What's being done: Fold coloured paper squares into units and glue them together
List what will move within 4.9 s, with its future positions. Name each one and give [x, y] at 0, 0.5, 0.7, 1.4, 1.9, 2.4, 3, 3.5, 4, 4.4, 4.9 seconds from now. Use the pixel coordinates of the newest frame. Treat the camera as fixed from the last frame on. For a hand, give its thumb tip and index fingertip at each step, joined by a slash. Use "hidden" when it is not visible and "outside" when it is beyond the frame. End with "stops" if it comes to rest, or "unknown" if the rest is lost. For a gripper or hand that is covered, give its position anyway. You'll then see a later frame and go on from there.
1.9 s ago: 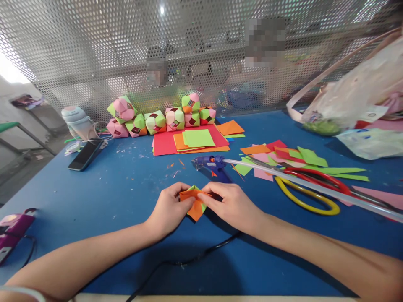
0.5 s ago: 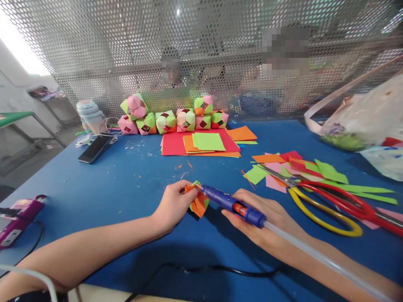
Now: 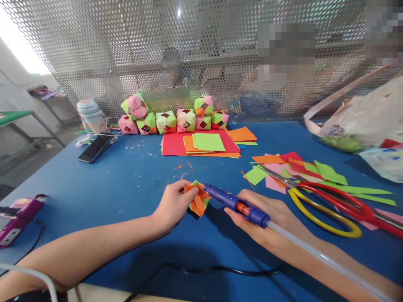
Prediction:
blue hot glue gun: [236, 203] [231, 204] [233, 204] [235, 202] [234, 204] [233, 205] [237, 201] [236, 175] [240, 173] stops
orange and green folded paper unit: [199, 200] [199, 201] [199, 201] [199, 201] [200, 202] [199, 202] [200, 201] [199, 198] [201, 199] [210, 209] [215, 213]
left hand: [200, 188]/[199, 195] [201, 190]/[200, 197] [201, 189]/[201, 196] [201, 188]/[199, 196] [201, 190]/[201, 198] [201, 192]/[201, 198] [200, 189]/[199, 197] [200, 187]/[195, 189] [203, 189]/[197, 192] [212, 197]/[205, 200] [211, 199]/[207, 201]
right hand: [232, 209]/[237, 212] [232, 211]/[237, 214] [234, 210]/[239, 213] [233, 209]/[243, 215] [233, 211]/[242, 215] [231, 212]/[240, 215] [234, 210]/[244, 214] [232, 180]/[227, 179] unknown

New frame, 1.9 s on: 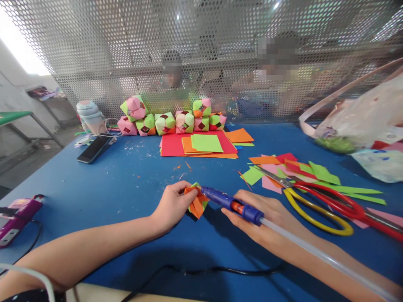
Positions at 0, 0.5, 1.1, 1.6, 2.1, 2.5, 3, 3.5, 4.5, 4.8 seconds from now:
blue hot glue gun: [230, 203] [230, 204] [234, 200] [233, 176] [237, 174] stops
orange and green folded paper unit: [198, 202] [197, 202] [198, 201] [197, 198] [199, 199] [208, 208] [212, 213] [210, 213] [214, 216] [214, 220]
left hand: [200, 191]/[199, 198] [199, 192]/[199, 198] [198, 189]/[197, 197] [199, 188]/[194, 189] [201, 189]/[195, 192] [210, 197]/[203, 200] [209, 198]/[205, 201] [206, 199]/[205, 203] [207, 202]/[208, 206] [207, 203]/[209, 207]
right hand: [230, 210]/[239, 214] [229, 211]/[237, 214] [231, 209]/[241, 213] [229, 181]/[225, 179] unknown

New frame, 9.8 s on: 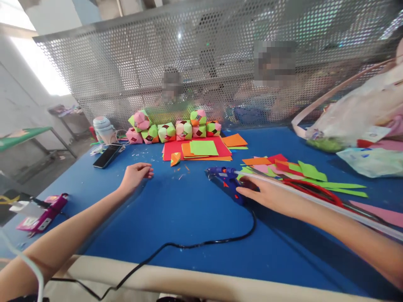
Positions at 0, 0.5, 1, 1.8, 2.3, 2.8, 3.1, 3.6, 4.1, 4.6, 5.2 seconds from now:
blue hot glue gun: [225, 176] [204, 177] [146, 159] [141, 163] stops
orange paper square: hidden hidden hidden hidden hidden hidden [185, 149] [188, 150] [191, 137] [192, 179] [191, 179]
left hand: [152, 167]/[152, 167] [142, 170]/[144, 173] [122, 170]/[123, 172] [133, 176]/[133, 178] [145, 181]/[143, 190] [173, 198]/[176, 198] [188, 188]/[195, 184] [184, 186]/[191, 186] [183, 178]/[187, 178] [179, 168]/[181, 166] [175, 174]/[180, 168]
right hand: [239, 187]/[242, 188] [204, 188]/[202, 185] [141, 166]/[145, 166] [147, 172]/[149, 168] [194, 159]/[195, 153] [208, 158]/[208, 153] [201, 153]/[199, 152] [193, 149]/[192, 151] [200, 129]/[202, 132] [195, 162]/[198, 167] [203, 171]/[199, 163]

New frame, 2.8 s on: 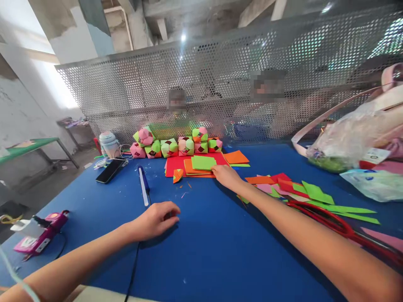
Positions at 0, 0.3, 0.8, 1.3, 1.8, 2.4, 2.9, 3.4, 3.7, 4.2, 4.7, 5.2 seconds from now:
orange paper square: hidden [188, 164] [191, 165] [195, 154] [195, 198] [195, 197] [197, 197] [198, 204] [196, 207] [194, 209] stops
small stack of green paper squares: [204, 163] [203, 161] [211, 163] [203, 166] [212, 163] stops
left hand: [177, 219]/[180, 218] [192, 208]/[199, 204] [188, 205]/[194, 205] [186, 197]/[190, 197] [182, 186]/[185, 184] [179, 192]/[184, 185] [180, 191]/[184, 184] [181, 196]/[187, 188] [179, 195]/[186, 190] stops
right hand: [211, 175]/[211, 169] [205, 169]/[202, 168] [196, 165]/[195, 168] [204, 147]/[205, 150] [198, 180]/[201, 185] [207, 189]/[203, 181] [216, 198]/[212, 195] [205, 194]/[203, 198] [209, 204]/[198, 203] [206, 215]/[197, 212] [205, 219]/[198, 215] [204, 220]/[198, 216]

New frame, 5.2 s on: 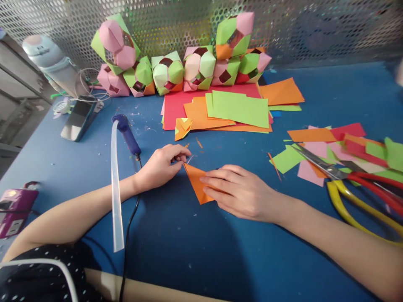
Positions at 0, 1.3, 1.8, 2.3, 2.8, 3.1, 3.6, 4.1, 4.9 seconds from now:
left hand: [178, 162]/[190, 157] [177, 157]/[188, 153] [198, 203]/[200, 198] [199, 201]/[195, 194] [199, 197]/[193, 190] [198, 199]/[192, 191] [199, 197]/[191, 191] [199, 197]/[191, 188] [201, 200]/[199, 182]
right hand: [214, 198]/[205, 192] [213, 205]/[203, 195] [211, 206]/[208, 200] stops

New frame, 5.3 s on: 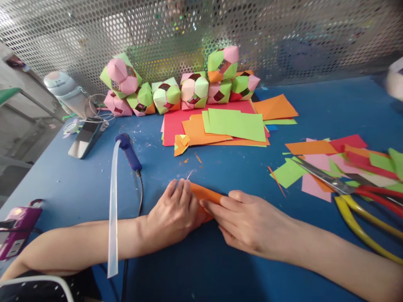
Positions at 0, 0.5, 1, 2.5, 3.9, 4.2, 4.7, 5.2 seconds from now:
orange paper square: [204, 199] [206, 196] [208, 202] [206, 188] [205, 187] [216, 191] [205, 192] [212, 191]
left hand: [204, 214]/[195, 196] [204, 212]/[194, 199] [202, 213]/[193, 198] [203, 198]/[206, 191] [191, 178]/[193, 186] [199, 193]/[202, 184] [198, 196]/[204, 178] [189, 186]/[193, 186]
right hand: [216, 220]/[208, 213] [220, 226]/[208, 214] [224, 202]/[219, 200] [223, 188]/[219, 181] [229, 168]/[222, 157] [222, 185]/[206, 167] [219, 191]/[203, 184] [226, 184]/[217, 173]

